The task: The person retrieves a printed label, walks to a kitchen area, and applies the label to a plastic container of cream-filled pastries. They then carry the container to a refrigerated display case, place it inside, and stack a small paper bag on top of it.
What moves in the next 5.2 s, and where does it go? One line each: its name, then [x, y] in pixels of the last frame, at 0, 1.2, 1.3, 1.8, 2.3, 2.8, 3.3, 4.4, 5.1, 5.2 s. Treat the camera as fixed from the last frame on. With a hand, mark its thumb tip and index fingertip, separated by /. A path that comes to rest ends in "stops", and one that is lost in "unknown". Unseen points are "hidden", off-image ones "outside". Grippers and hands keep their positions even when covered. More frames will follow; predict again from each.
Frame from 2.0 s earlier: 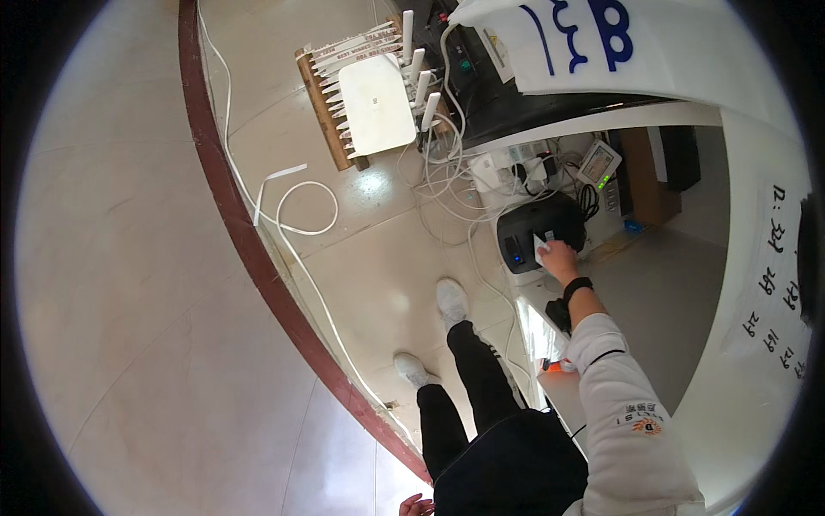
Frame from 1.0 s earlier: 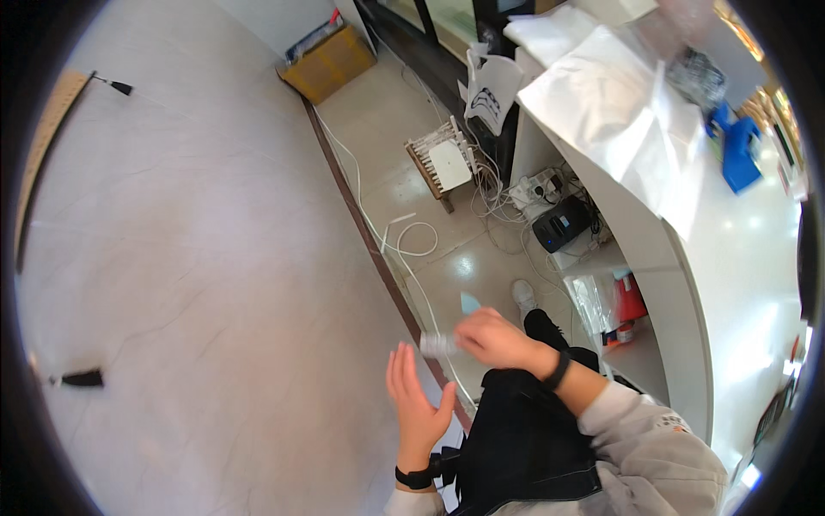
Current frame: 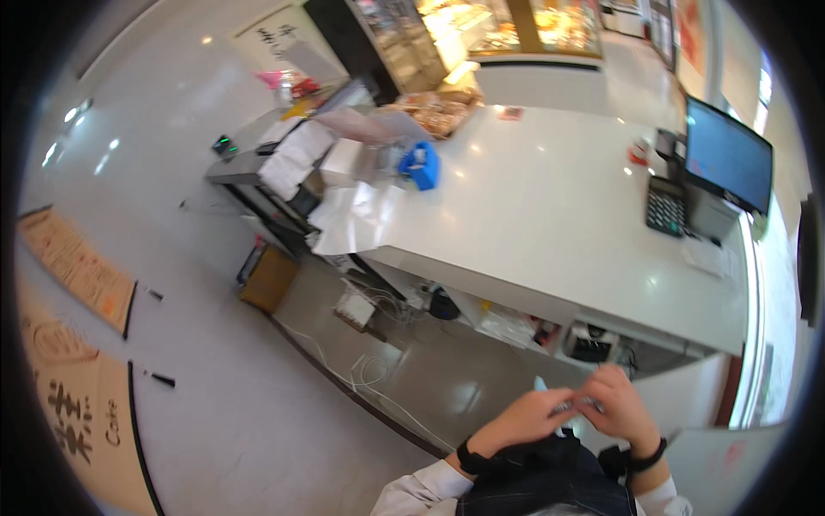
printed paper receipt label: [567, 402] hidden hidden hidden [790, 199] [754, 151] [691, 99] [521, 42] [409, 52] [404, 54]

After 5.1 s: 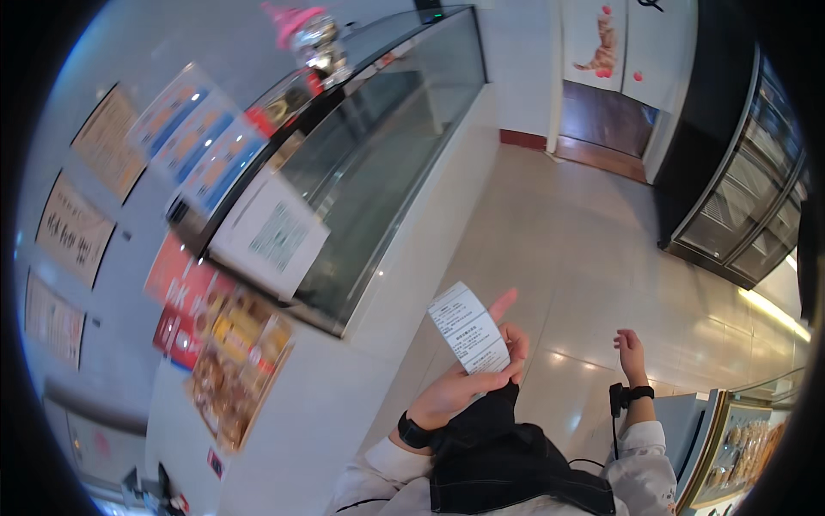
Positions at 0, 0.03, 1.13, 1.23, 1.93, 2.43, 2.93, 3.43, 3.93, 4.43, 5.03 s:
printed paper receipt label: [470, 332] [484, 305] [611, 68] [613, 60] [606, 38] [602, 30] [588, 26] [564, 24] [541, 29] [529, 27] [520, 24]
left hand: [500, 395]/[502, 303] [518, 356]/[519, 272] [603, 56]/[611, 61] [610, 52]/[613, 55] [598, 29]/[599, 31] [592, 19]/[597, 23] [585, 22]/[588, 27] [560, 20]/[559, 24] [546, 28]/[545, 29] [534, 28]/[533, 30] [522, 24]/[521, 26]
right hand: [619, 354]/[616, 354] [620, 343]/[616, 343] [639, 87]/[636, 87] [630, 73]/[626, 73] [621, 47]/[620, 49] [614, 39]/[614, 40] [606, 45]/[605, 46] [586, 44]/[586, 45] [591, 69]/[591, 70] [577, 78]/[580, 81] [551, 49]/[550, 51]

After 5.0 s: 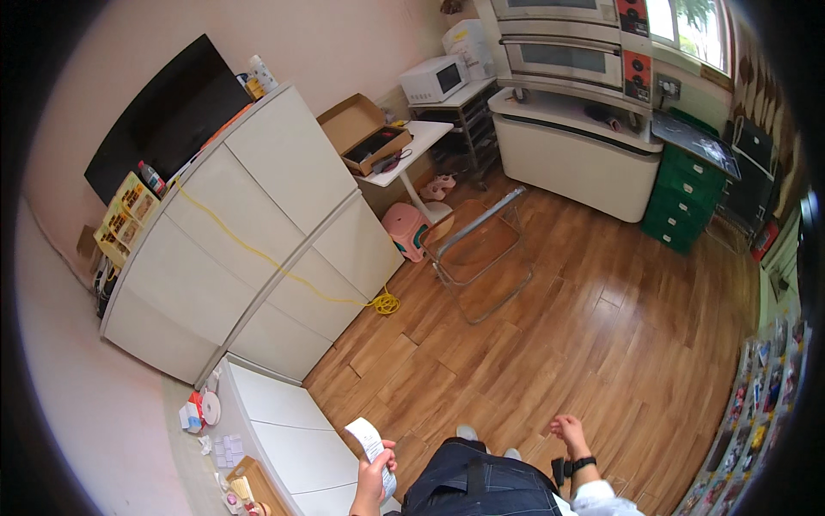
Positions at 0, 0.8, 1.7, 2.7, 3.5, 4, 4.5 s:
printed paper receipt label: [373, 451] [339, 316] hidden [324, 361] outside hidden hidden
dark gray power bank with strap: [385, 163] [385, 163] [390, 175] [327, 331] outside hidden hidden
left hand: [387, 450]/[391, 444] [347, 312]/[354, 311] [315, 311]/[311, 312] [344, 334]/[344, 348] outside unknown
right hand: [559, 415]/[554, 416] [454, 228]/[450, 225] [401, 177]/[396, 168] [329, 319]/[315, 334] outside unknown

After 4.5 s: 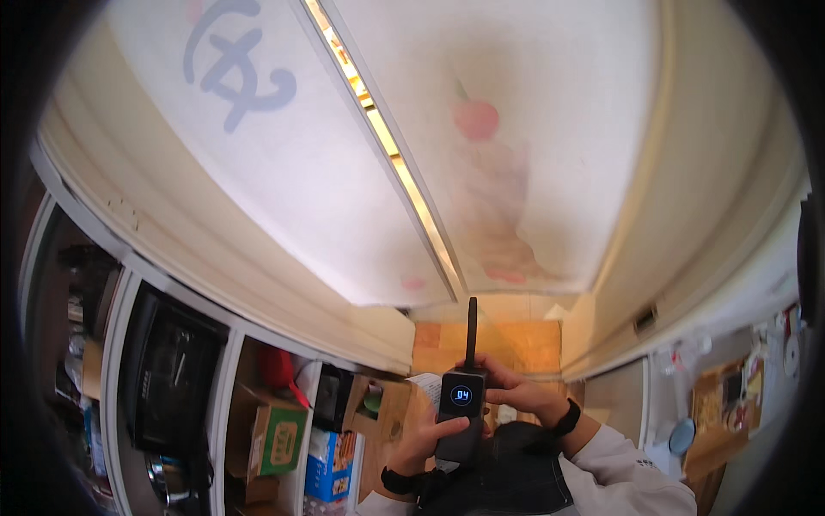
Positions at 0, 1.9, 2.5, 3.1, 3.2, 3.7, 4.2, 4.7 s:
printed paper receipt label: [425, 390] [453, 105] hidden hidden hidden hidden hidden [567, 22]
dark gray power bank with strap: [460, 415] [456, 88] [466, 53] [472, 32] [476, 30] [502, 22] [523, 17] [563, 17]
left hand: [466, 417]/[480, 402] [459, 107]/[451, 109] [469, 73]/[466, 79] [472, 45]/[471, 48] [474, 42]/[474, 46] [489, 32]/[489, 35] [521, 24]/[522, 26] [564, 23]/[565, 25]
right hand: [482, 396]/[457, 361] [550, 155]/[554, 158] [523, 60]/[523, 61] [517, 81]/[519, 85] [519, 73]/[520, 76] [519, 32]/[520, 34] [541, 30]/[541, 33] [567, 20]/[569, 22]

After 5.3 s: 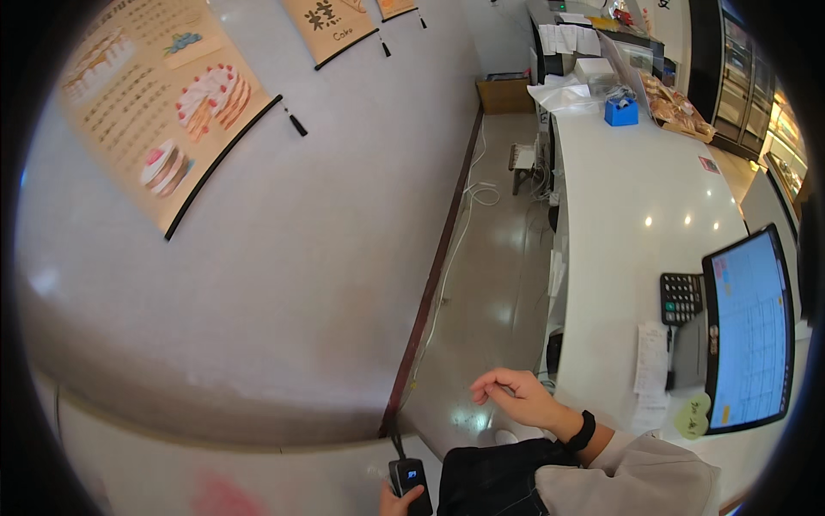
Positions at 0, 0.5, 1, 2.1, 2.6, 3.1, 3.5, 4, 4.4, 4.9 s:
printed paper receipt label: [429, 457] [355, 292] [405, 201] hidden hidden hidden [442, 112] [471, 78] [490, 82] [502, 84]
dark gray power bank with strap: [410, 486] [370, 312] [415, 216] [452, 177] [455, 173] [445, 151] [449, 120] [473, 87] [493, 91] [502, 91]
white charging cable: hidden hidden hidden hidden [532, 194] [544, 135] [501, 111] [522, 80] [509, 81] [516, 79]
left hand: [422, 485]/[415, 478] [377, 309]/[379, 307] [421, 213]/[422, 213] [450, 171]/[448, 179] [453, 168]/[453, 174] [447, 149]/[445, 156] [451, 118]/[453, 125] [471, 85]/[483, 91] [487, 87]/[500, 94] [495, 87]/[507, 93]
right hand: [491, 388]/[477, 389] [478, 271]/[470, 268] [512, 205]/[510, 205] [551, 213]/[552, 208] [531, 201]/[533, 203] [544, 144]/[544, 146] [502, 113]/[504, 116] [519, 80]/[516, 85] [514, 80]/[513, 81] [519, 80]/[521, 80]

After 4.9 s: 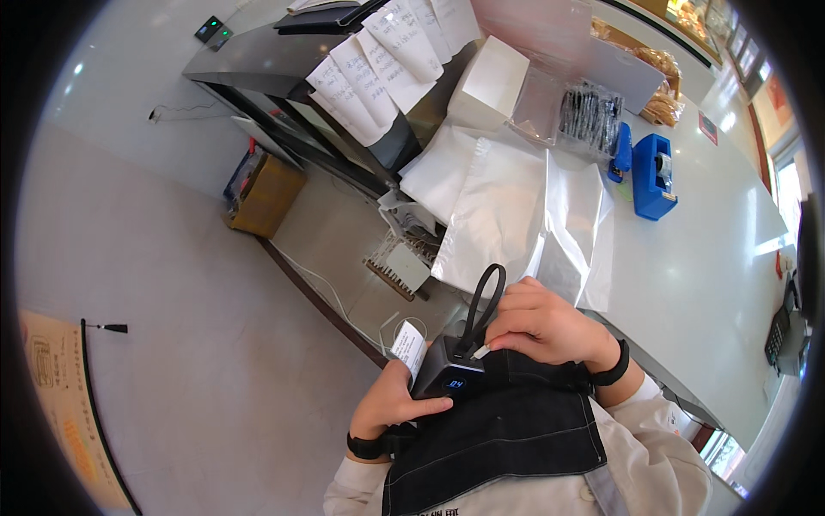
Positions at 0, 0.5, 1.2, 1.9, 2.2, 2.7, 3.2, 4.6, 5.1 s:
printed paper receipt label: [409, 347] [410, 337] [372, 333] [330, 314] [348, 286] [385, 233] [427, 174] [688, 513] hidden
dark gray power bank with strap: [447, 374] [438, 370] [399, 371] [362, 354] [429, 262] [484, 214] [498, 189] hidden hidden
white charging cable: [482, 351] [468, 355] [443, 320] [401, 286] hidden hidden hidden hidden hidden
translucent white plastic bag: [526, 226] [526, 226] [535, 226] [483, 197] [511, 203] [511, 203] [511, 203] hidden hidden
left hand: [452, 403]/[432, 344] [435, 395]/[427, 339] [400, 386]/[402, 340] [366, 362]/[372, 318] [416, 288]/[419, 236] [505, 211]/[496, 208] [441, 159]/[465, 168] outside/[682, 513] unknown
right hand: [496, 349]/[497, 343] [480, 356]/[486, 347] [561, 218]/[574, 216] [517, 164]/[518, 147] [538, 247]/[563, 192] [505, 245]/[529, 206] [513, 218]/[542, 188] outside unknown

